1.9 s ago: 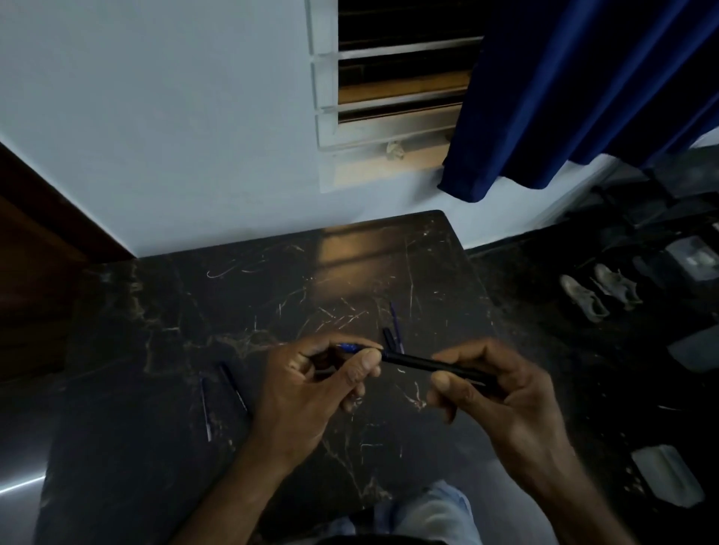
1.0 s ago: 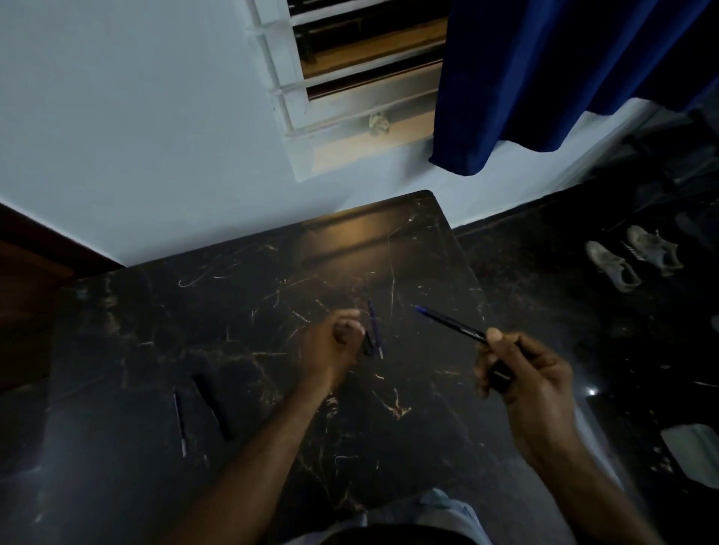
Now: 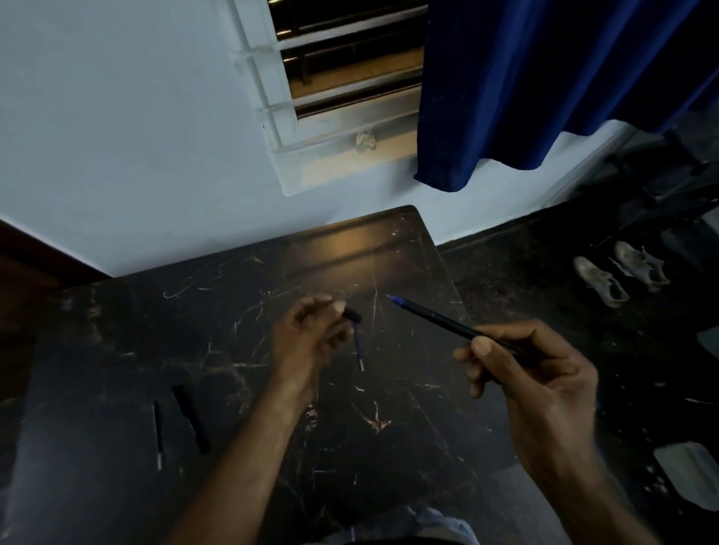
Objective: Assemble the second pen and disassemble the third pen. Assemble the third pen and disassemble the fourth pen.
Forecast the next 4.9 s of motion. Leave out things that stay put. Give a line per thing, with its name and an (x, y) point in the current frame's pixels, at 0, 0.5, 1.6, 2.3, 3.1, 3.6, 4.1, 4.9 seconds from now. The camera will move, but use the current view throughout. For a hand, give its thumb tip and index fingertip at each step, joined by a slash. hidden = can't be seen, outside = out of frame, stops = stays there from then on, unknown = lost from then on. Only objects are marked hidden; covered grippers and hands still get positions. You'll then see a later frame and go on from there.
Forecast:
black pen with blue tip: (455, 326) (458, 339) (388, 342) (332, 355) (312, 361) (298, 370) stops
black pen cap: (348, 314) (339, 290) (334, 312) (319, 337) (293, 345) (266, 353) stops
black pen barrel: (193, 424) (193, 424) (193, 424) (193, 424) (193, 424) (193, 424) (190, 430) (77, 394)
black pen cap: (181, 397) (181, 397) (181, 397) (181, 397) (181, 397) (181, 397) (183, 393) (69, 368)
left hand: (343, 309)/(334, 300) (320, 286)/(315, 273) (333, 306)/(318, 293) (212, 408)/(219, 402) (154, 397)/(149, 405) (180, 388)/(159, 416) (186, 387)/(171, 403) (39, 383)/(60, 369)
right hand: (487, 339)/(479, 330) (490, 344)/(487, 330) (414, 358)/(412, 354) (347, 374)/(351, 379) (335, 375)/(343, 381) (276, 433)/(272, 433) (224, 403)/(222, 406) (56, 398)/(65, 411)

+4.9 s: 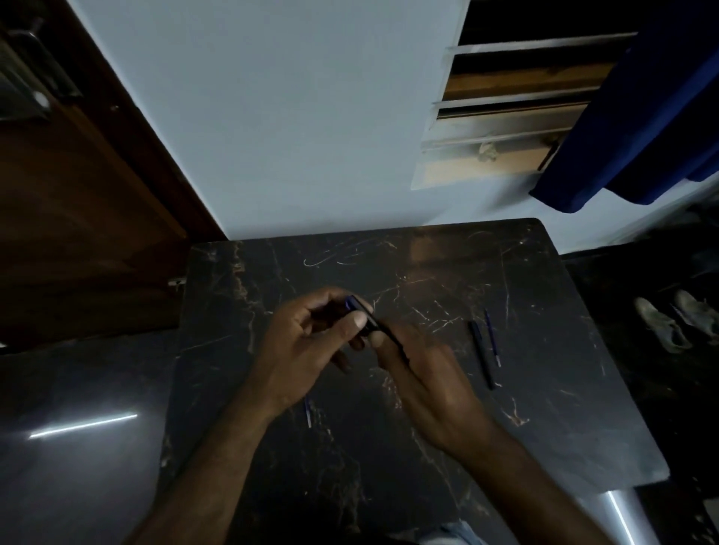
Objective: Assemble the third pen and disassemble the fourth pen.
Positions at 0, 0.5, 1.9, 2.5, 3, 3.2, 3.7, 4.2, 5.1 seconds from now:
black pen barrel: (384, 333) (412, 363) (508, 376) (574, 379) (565, 392) (538, 411) (539, 436) (595, 431) (676, 435)
black pen cap: (358, 308) (319, 304) hidden hidden hidden hidden hidden hidden hidden
black and blue pen grip section: hidden (379, 340) (427, 350) (470, 366) (447, 374) (414, 388) (436, 408) (449, 400) (515, 423)
left hand: (357, 316)/(365, 307) (315, 303)/(326, 305) (385, 341)/(395, 311) (451, 340)/(431, 358) (440, 386)/(433, 361) (374, 332)/(387, 403) (418, 396)/(430, 359) (454, 351)/(453, 426) (535, 414)/(536, 410)
right hand: (381, 331)/(369, 346) (383, 345)/(386, 361) (494, 388)/(483, 375) (550, 380)/(528, 380) (546, 393)/(522, 385) (518, 426)/(492, 402) (492, 432)/(479, 420) (544, 436)/(536, 405) (618, 417)/(579, 410)

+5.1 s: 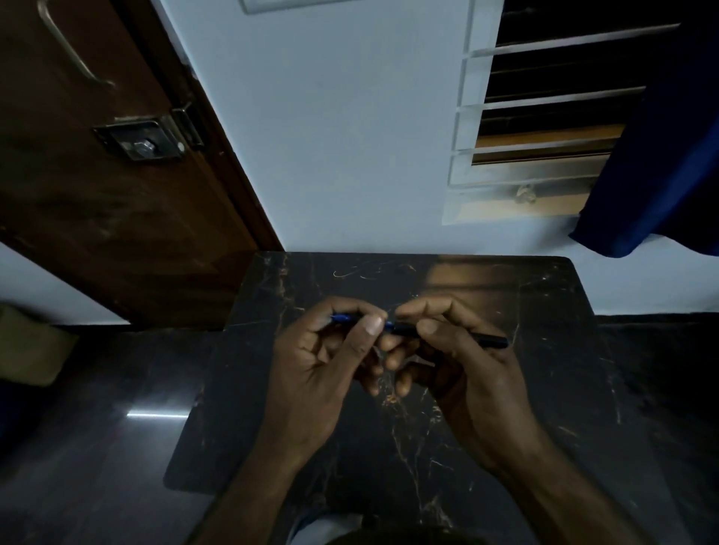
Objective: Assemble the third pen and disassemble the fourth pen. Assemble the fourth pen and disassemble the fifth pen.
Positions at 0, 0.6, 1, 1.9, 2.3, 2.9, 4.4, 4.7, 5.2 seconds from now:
black pen barrel: (449, 335) (392, 320) (351, 326) (403, 355) (409, 351) (402, 350) (390, 345) (392, 347) (399, 357)
black and blue pen grip section: (355, 320) (251, 286) (254, 303) (305, 353) (312, 357) (303, 360) (308, 354) (310, 354) (320, 356)
blue ink refill: hidden (301, 297) (274, 299) (296, 358) stops
left hand: (368, 316)/(376, 318) (237, 272)/(266, 290) (273, 307)/(295, 297) (321, 357)/(318, 356) (329, 363)/(319, 359) (314, 363)/(303, 372) (316, 358)/(311, 344) (317, 359)/(311, 345) (322, 375)/(312, 380)
right hand: (422, 325)/(401, 320) (372, 323)/(346, 309) (331, 326)/(313, 311) (390, 348)/(377, 336) (398, 345)/(381, 332) (389, 342)/(380, 334) (376, 338)/(372, 335) (378, 340)/(375, 339) (384, 350)/(380, 348)

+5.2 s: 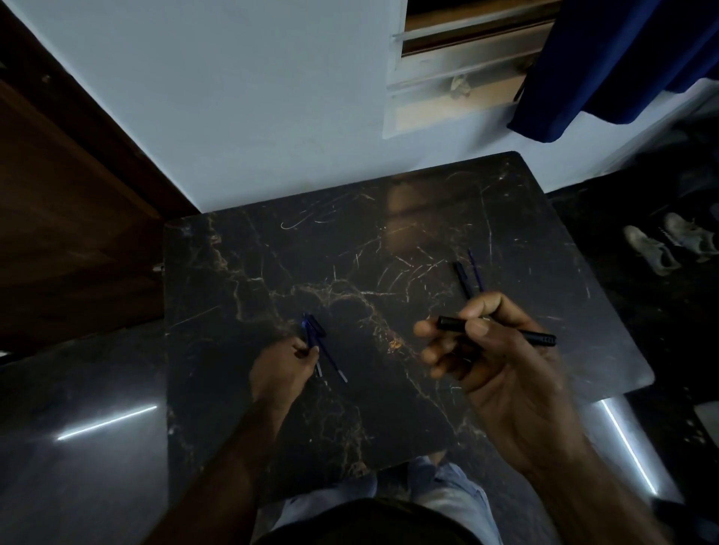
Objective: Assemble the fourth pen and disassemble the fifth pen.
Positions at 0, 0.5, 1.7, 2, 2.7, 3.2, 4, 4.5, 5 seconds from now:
black pen barrel: (495, 331) (496, 332) (442, 306) (435, 310) (441, 324) (423, 298) hidden hidden (549, 289)
black and blue pen grip section: (306, 327) (306, 327) hidden hidden hidden hidden (301, 331) (294, 328) (312, 261)
blue ink refill: (313, 349) (313, 350) (258, 283) (278, 289) (337, 305) (323, 291) hidden hidden (452, 269)
left hand: (316, 347)/(306, 356) (314, 350)/(300, 360) (281, 291)/(300, 284) (290, 290)/(304, 290) (312, 286)/(379, 278) (363, 294)/(406, 264) (312, 342)/(305, 313) (304, 338)/(292, 314) (320, 266)/(293, 250)
right hand: (469, 327)/(460, 325) (471, 326)/(461, 324) (407, 298)/(400, 295) (401, 310)/(392, 297) (408, 332)/(404, 315) (393, 300)/(384, 290) unknown

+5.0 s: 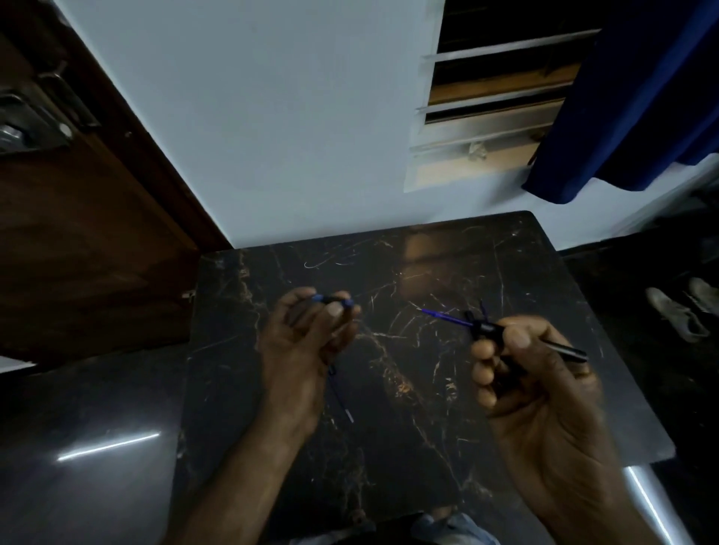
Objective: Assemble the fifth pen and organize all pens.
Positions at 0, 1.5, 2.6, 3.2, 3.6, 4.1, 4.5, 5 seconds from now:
black pen barrel: (530, 342) (683, 346) (528, 343) (383, 352) (353, 342) (363, 323) (419, 322) (472, 365)
black and blue pen grip section: (331, 301) (550, 341) (404, 348) (268, 349) (251, 340) (290, 327) (372, 307) (425, 345)
left hand: (338, 306)/(316, 290) (591, 353)/(550, 307) (423, 364)/(401, 319) (281, 364)/(267, 321) (267, 348)/(258, 321) (301, 329)/(300, 312) (331, 325)/(339, 315) (317, 364)/(327, 358)
right hand: (511, 351)/(503, 348) (667, 311)/(617, 365) (544, 333)/(522, 321) (418, 317)/(382, 328) (379, 314)/(358, 328) (371, 309)/(376, 338) (424, 324)/(428, 341) (477, 370)/(477, 380)

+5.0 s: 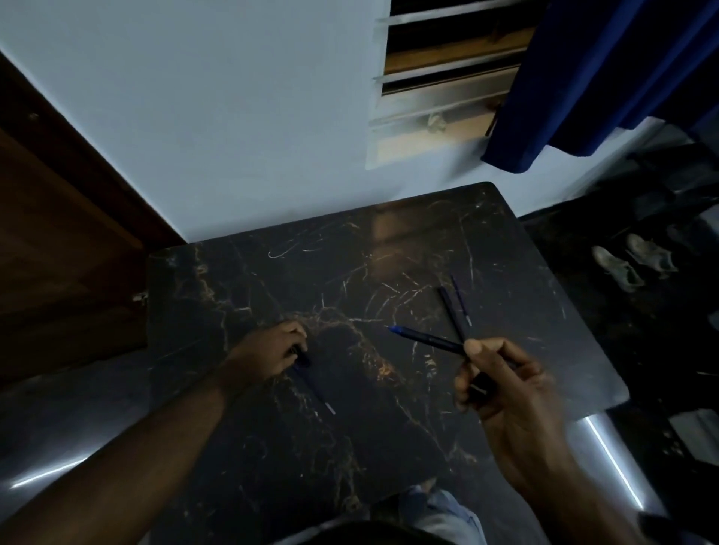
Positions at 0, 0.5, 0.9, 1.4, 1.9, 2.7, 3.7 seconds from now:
black pen barrel: (461, 349) (443, 333) (445, 328) (438, 316) (402, 322) (334, 361) (331, 385)
black pen cap: (301, 356) (305, 347) (336, 324) (354, 312) (344, 325) (300, 351) (299, 375)
black and blue pen grip section: (411, 334) (394, 322) (396, 324) (386, 313) (370, 323) hidden hidden
left hand: (294, 358)/(304, 351) (301, 352)/(305, 342) (333, 334)/(335, 324) (340, 316)/(348, 304) (338, 327)/(341, 314) (253, 415)/(264, 408) (303, 416)/(311, 409)
right hand: (466, 354)/(466, 364) (453, 338)/(452, 347) (451, 332)/(445, 323) (457, 321)/(447, 311) (403, 322)/(399, 320) (336, 366)/(336, 367) (334, 375)/(341, 363)

